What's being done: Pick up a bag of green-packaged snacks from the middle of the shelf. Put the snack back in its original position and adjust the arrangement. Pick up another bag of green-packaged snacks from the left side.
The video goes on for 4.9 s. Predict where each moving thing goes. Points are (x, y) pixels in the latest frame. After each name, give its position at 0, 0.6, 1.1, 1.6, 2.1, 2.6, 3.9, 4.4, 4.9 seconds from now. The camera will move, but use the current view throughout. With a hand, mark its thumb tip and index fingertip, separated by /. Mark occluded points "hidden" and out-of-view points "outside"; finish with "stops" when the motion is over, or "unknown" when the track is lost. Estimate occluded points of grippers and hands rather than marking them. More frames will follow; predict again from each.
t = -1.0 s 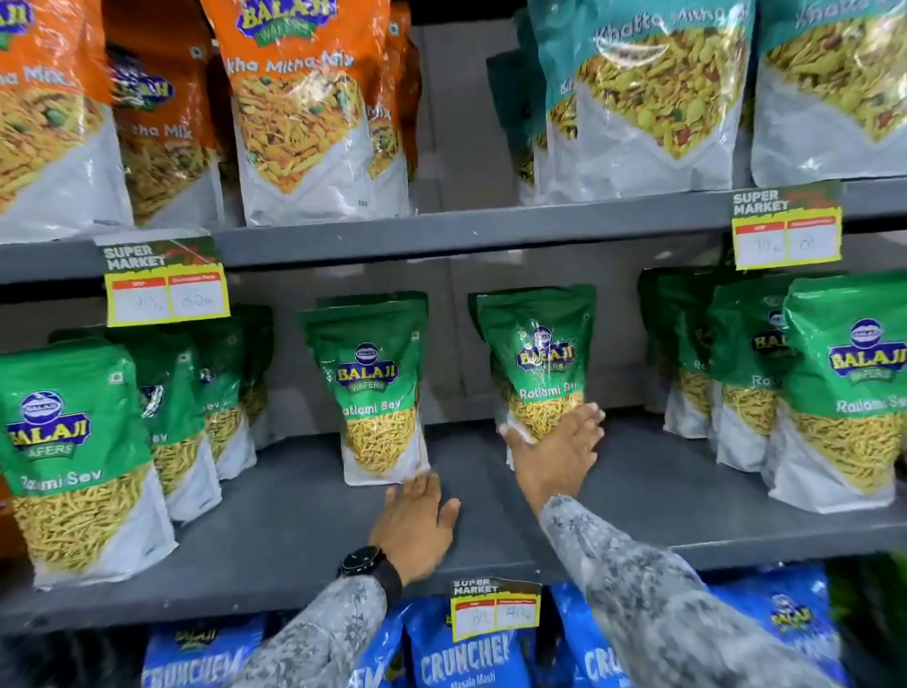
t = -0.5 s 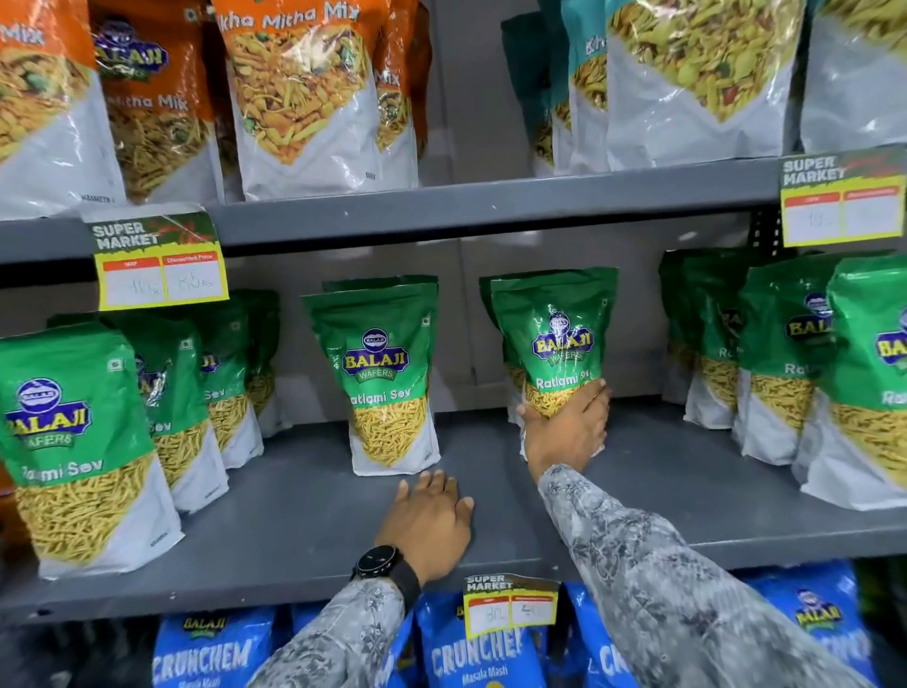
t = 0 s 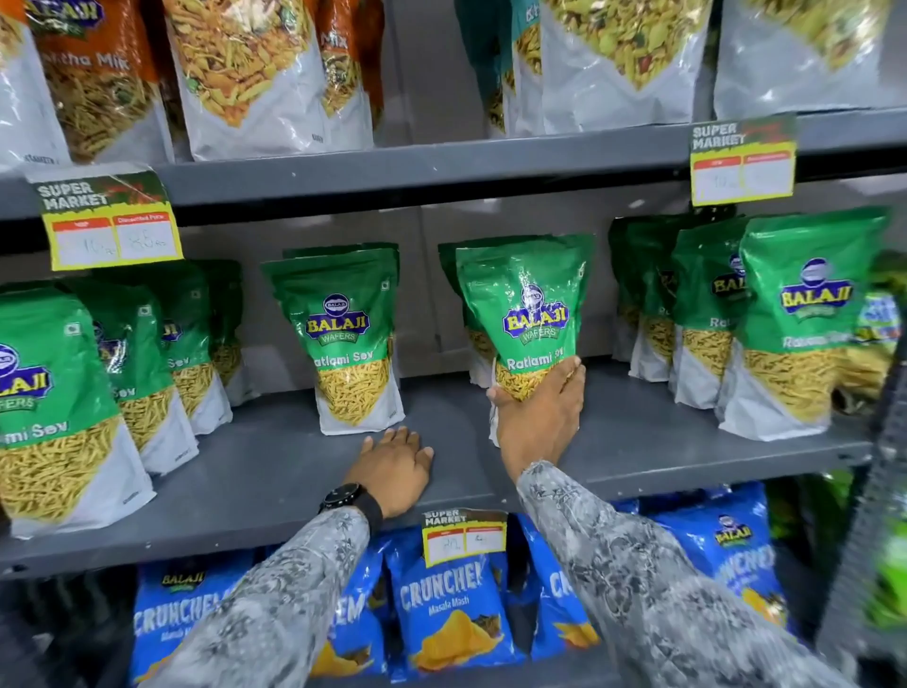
green Balaji Ratlami Sev bag: (530, 333) (568, 357) (573, 359) (577, 363) (557, 352) (554, 351) stops
green Balaji Ratlami Sev bag: (343, 342) (343, 342) (343, 342) (343, 342) (343, 342) (343, 342) (343, 342) (340, 338) (328, 363)
left hand: (425, 448)/(415, 435) (424, 448)/(415, 457) (425, 449)/(416, 456) (424, 449)/(414, 457) (425, 448)/(416, 448) (427, 448)/(417, 448) (275, 454)/(276, 451) stops
right hand: (491, 390)/(580, 365) (521, 421)/(633, 394) (516, 424)/(643, 393) (533, 431)/(650, 396) (525, 424)/(610, 383) (524, 424)/(605, 382) (326, 400)/(405, 353) (300, 389)/(387, 362) (295, 422)/(386, 385)

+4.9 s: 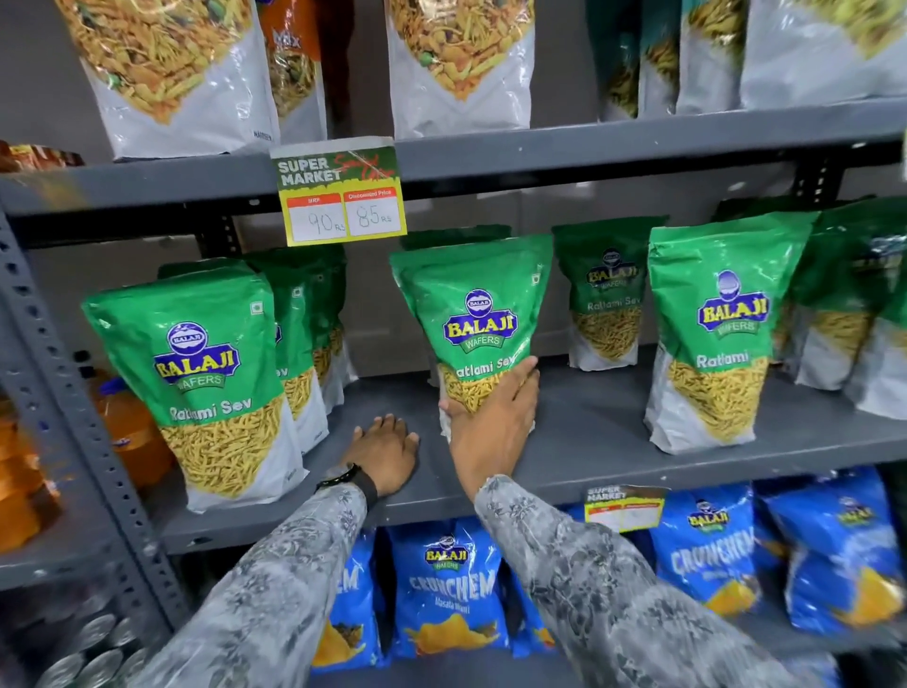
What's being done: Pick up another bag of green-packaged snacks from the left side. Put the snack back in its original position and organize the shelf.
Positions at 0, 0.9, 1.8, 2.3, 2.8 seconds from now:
green Balaji Ratlami Sev bag: (479, 343) (494, 375) (498, 376) (497, 371) (486, 361)
right hand: (445, 402)/(538, 365) (453, 447)/(573, 399) (451, 459)/(588, 398) (467, 457)/(564, 397) (458, 440)/(545, 382)

